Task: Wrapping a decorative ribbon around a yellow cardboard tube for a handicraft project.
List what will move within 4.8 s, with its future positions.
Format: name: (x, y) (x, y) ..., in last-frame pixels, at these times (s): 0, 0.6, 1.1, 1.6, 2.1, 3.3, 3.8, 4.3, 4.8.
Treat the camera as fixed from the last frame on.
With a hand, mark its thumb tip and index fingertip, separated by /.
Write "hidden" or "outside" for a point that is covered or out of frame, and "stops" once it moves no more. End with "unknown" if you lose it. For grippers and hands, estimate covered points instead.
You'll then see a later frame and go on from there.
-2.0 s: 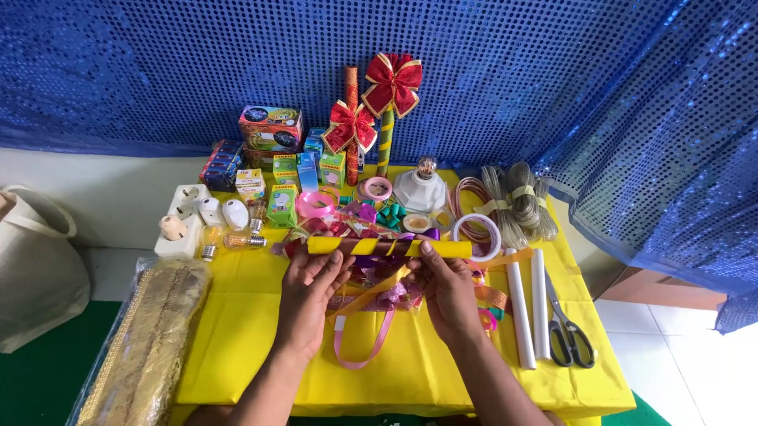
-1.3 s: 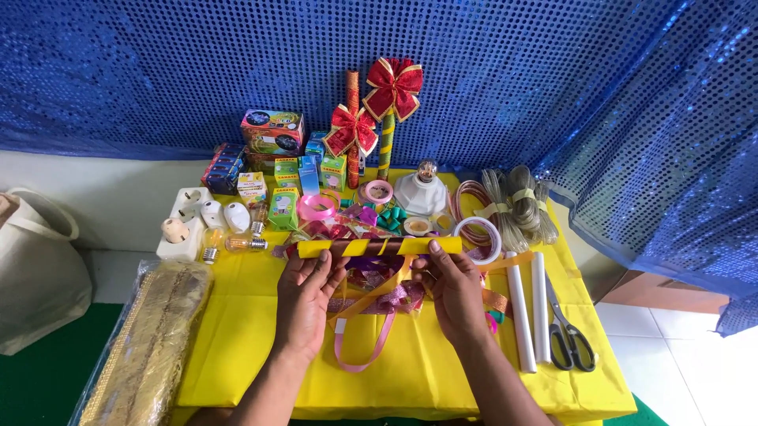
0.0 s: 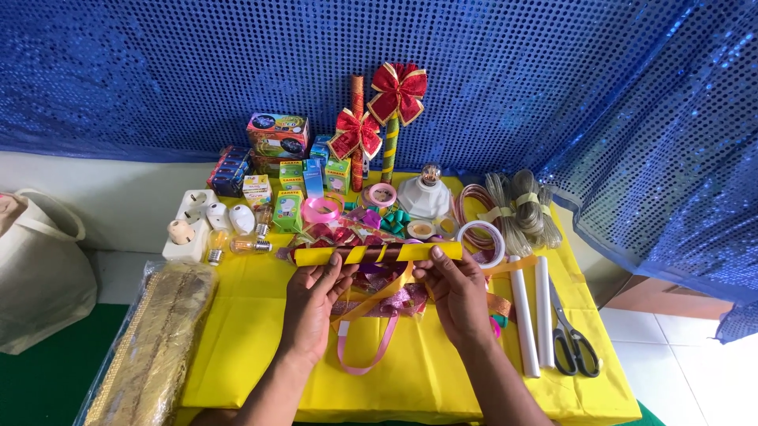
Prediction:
yellow cardboard tube: (378, 253) (379, 255) (382, 260) (371, 254) (366, 256) (363, 252) (367, 254) (367, 263) (370, 260)
left hand: (340, 263)/(340, 259) (340, 263)/(342, 259) (341, 264)/(344, 258) (328, 261)/(329, 258) (326, 259)/(326, 258) (322, 259)/(322, 260) (324, 256)/(326, 256) (331, 257)/(333, 256) (338, 261)/(338, 255)
right hand: (436, 253)/(429, 243) (410, 271)/(416, 244) (423, 265)/(418, 253) (426, 259)/(420, 248) (430, 263)/(428, 245) (451, 247)/(448, 235) (395, 273)/(405, 256) (391, 280)/(398, 259) (399, 275)/(405, 258)

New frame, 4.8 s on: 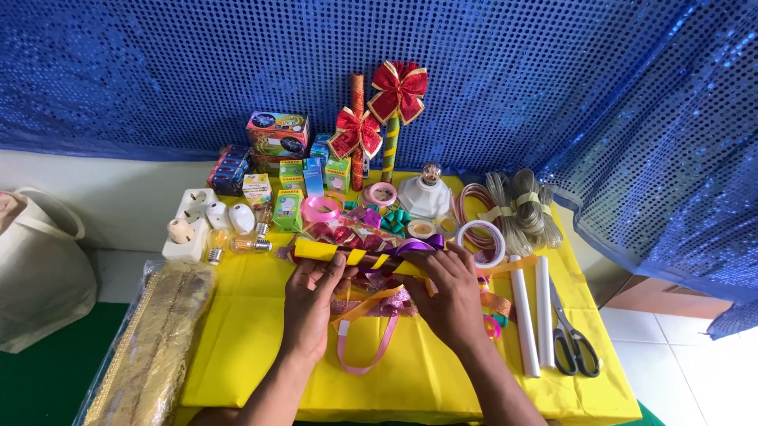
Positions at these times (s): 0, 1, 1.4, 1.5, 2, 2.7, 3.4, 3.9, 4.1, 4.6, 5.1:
yellow cardboard tube: (372, 260) (384, 301) (375, 299) (375, 297) (357, 299) (354, 325) (312, 281) (350, 297) (350, 298) (343, 296) (342, 295)
brown satin ribbon: (368, 260) (385, 290) (376, 297) (373, 301) (356, 318) (396, 301) (368, 280) (365, 333) (361, 334) stops
yellow double-sided tape roll: (450, 283) (450, 283) (450, 283) (450, 283) (450, 283) (450, 283) (450, 283) (450, 283) (450, 283) (447, 272) (411, 260)
left hand: (340, 261)/(339, 255) (394, 298)/(395, 292) (379, 287)/(400, 284) (377, 286)/(400, 285) (371, 278)/(389, 276) (392, 317)/(402, 300) (304, 255)/(324, 249) (386, 286)/(385, 278) (384, 289)/(381, 291) (373, 283)/(375, 278) (371, 279)/(372, 254)
right hand: (401, 275)/(407, 258) (404, 271)/(403, 248) (407, 268)/(408, 241) (404, 273)/(402, 248) (419, 264)/(420, 251) (447, 250)/(453, 237) (446, 253)/(450, 245) (392, 281)/(392, 271) (394, 282)/(391, 271) (441, 288)/(435, 274) (425, 267)/(421, 251)

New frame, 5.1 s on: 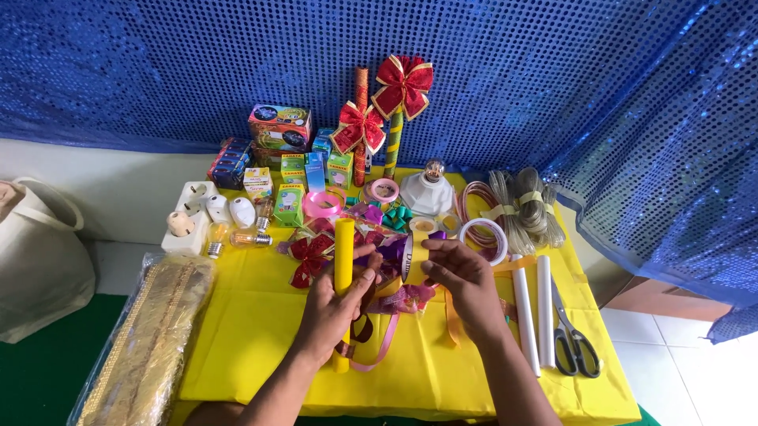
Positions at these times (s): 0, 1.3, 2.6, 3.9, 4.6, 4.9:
yellow double-sided tape roll: (416, 257) (388, 265) (375, 262) (374, 261) (377, 266) (371, 272)
left hand: (372, 275)/(373, 250) (387, 289)/(383, 286) (382, 286)/(376, 277) (381, 286)/(375, 274) (378, 289)/(376, 277) (382, 286)/(382, 278)
right hand: (426, 265)/(423, 248) (401, 281)/(398, 265) (389, 286)/(390, 271) (388, 281)/(390, 266) (389, 287)/(396, 284) (385, 292)/(392, 289)

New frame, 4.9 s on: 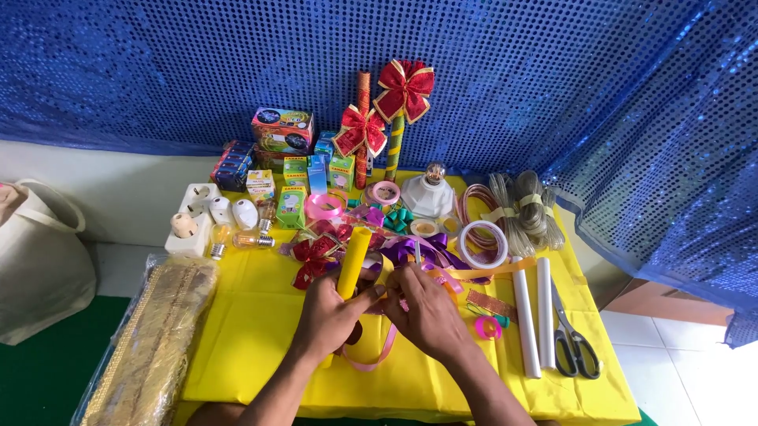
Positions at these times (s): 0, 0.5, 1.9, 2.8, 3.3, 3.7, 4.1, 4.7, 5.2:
yellow cardboard tube: (343, 293) (339, 294) (341, 292) (344, 293) (340, 290) (327, 285) (279, 267) (259, 265) (264, 267)
brown satin ribbon: (353, 333) (355, 334) (354, 327) (358, 333) (358, 323) (349, 318) (317, 301) (306, 297) (309, 298)
yellow double-sided tape roll: (378, 272) (377, 274) (371, 264) (385, 272) (380, 273) (366, 263) (314, 239) (294, 232) (300, 233)
left hand: (385, 288)/(384, 280) (381, 288)/(383, 278) (382, 285)/(380, 278) (381, 291)/(383, 281) (373, 285)/(372, 286) (360, 270)/(358, 273) (311, 244)/(308, 245) (286, 236)/(286, 237) (295, 235)/(293, 237)
right hand: (387, 294)/(395, 290) (386, 295)/(391, 287) (385, 293)/(382, 285) (397, 284)/(396, 271) (403, 279)/(395, 266) (468, 250)/(469, 239) (488, 238)/(491, 233) (555, 234)/(552, 232) (555, 235)/(554, 232)

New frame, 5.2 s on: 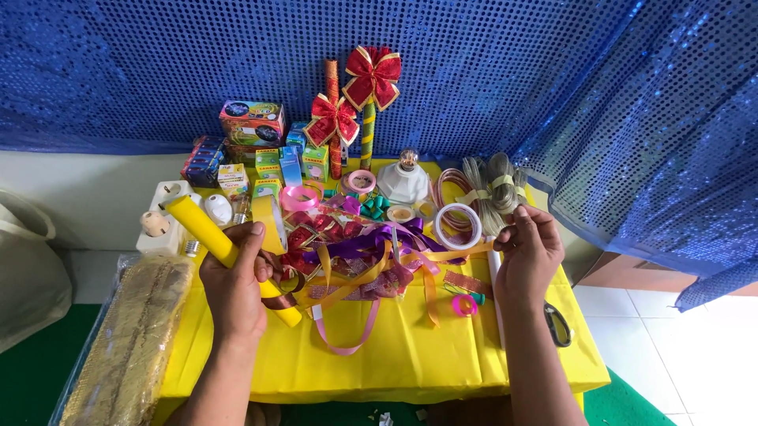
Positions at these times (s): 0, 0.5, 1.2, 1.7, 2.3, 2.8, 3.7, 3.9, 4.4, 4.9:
yellow cardboard tube: (233, 259) (244, 260) (246, 262) (250, 262) (241, 260) (202, 260) (215, 260) (217, 259) (201, 259) (174, 260)
brown satin ribbon: (282, 288) (290, 291) (292, 291) (295, 291) (287, 289) (249, 279) (261, 281) (262, 282) (252, 280) (227, 276)
yellow double-sided tape roll: (269, 224) (278, 227) (280, 230) (284, 230) (276, 229) (231, 222) (248, 223) (250, 224) (231, 221) (205, 220)
bunch of colorful ribbons: (365, 260) (365, 260) (365, 260) (365, 260) (365, 260) (365, 260) (373, 256) (396, 256) (384, 272) (380, 271)
left hand: (263, 225)/(262, 228) (272, 229)/(272, 230) (275, 231)/(275, 233) (277, 231)/(277, 234) (268, 229)/(269, 232) (219, 223)/(222, 227) (238, 226)/(240, 228) (238, 227)/(241, 228) (223, 226)/(224, 227) (191, 225)/(192, 228)
right hand: (520, 211)/(520, 208) (397, 274)/(386, 258) (457, 246)/(461, 231) (459, 248)/(455, 241) (477, 226)/(474, 220) (436, 245)/(433, 235) (410, 243)/(411, 228) (440, 229)/(440, 220) (392, 288)/(367, 243) (376, 271)/(367, 263)

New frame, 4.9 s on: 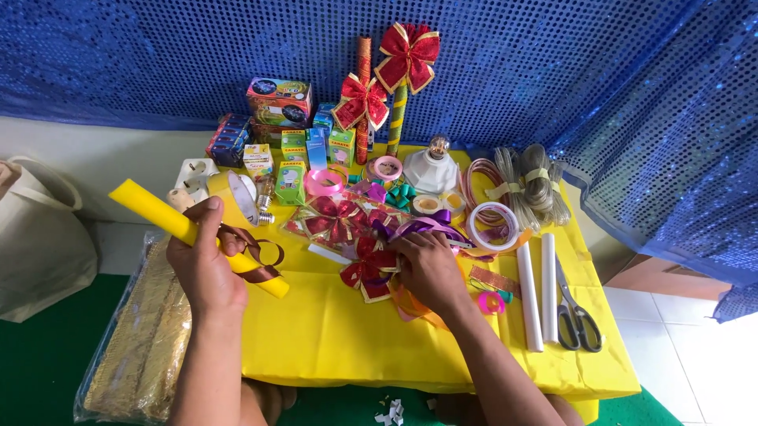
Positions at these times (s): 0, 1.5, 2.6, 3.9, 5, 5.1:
yellow cardboard tube: (201, 238) (243, 238) (293, 246) (327, 259) (337, 264) (337, 264)
brown satin ribbon: (253, 257) (288, 262) (320, 289) (341, 305) (343, 314) (344, 314)
yellow double-sided tape roll: (233, 199) (276, 204) (328, 221) (362, 224) (374, 229) (375, 229)
bunch of colorful ribbons: (405, 260) (389, 295) stops
left hand: (220, 203)/(220, 206) (264, 204)/(263, 206) (327, 224)/(323, 221) (362, 241)/(356, 236) (377, 257)/(368, 243) (378, 258)/(369, 245)
right hand: (400, 259)/(391, 251) (421, 269)/(413, 253) (447, 256)/(443, 247) (382, 265)/(383, 257) (400, 260)/(394, 261) (401, 259)/(393, 260)

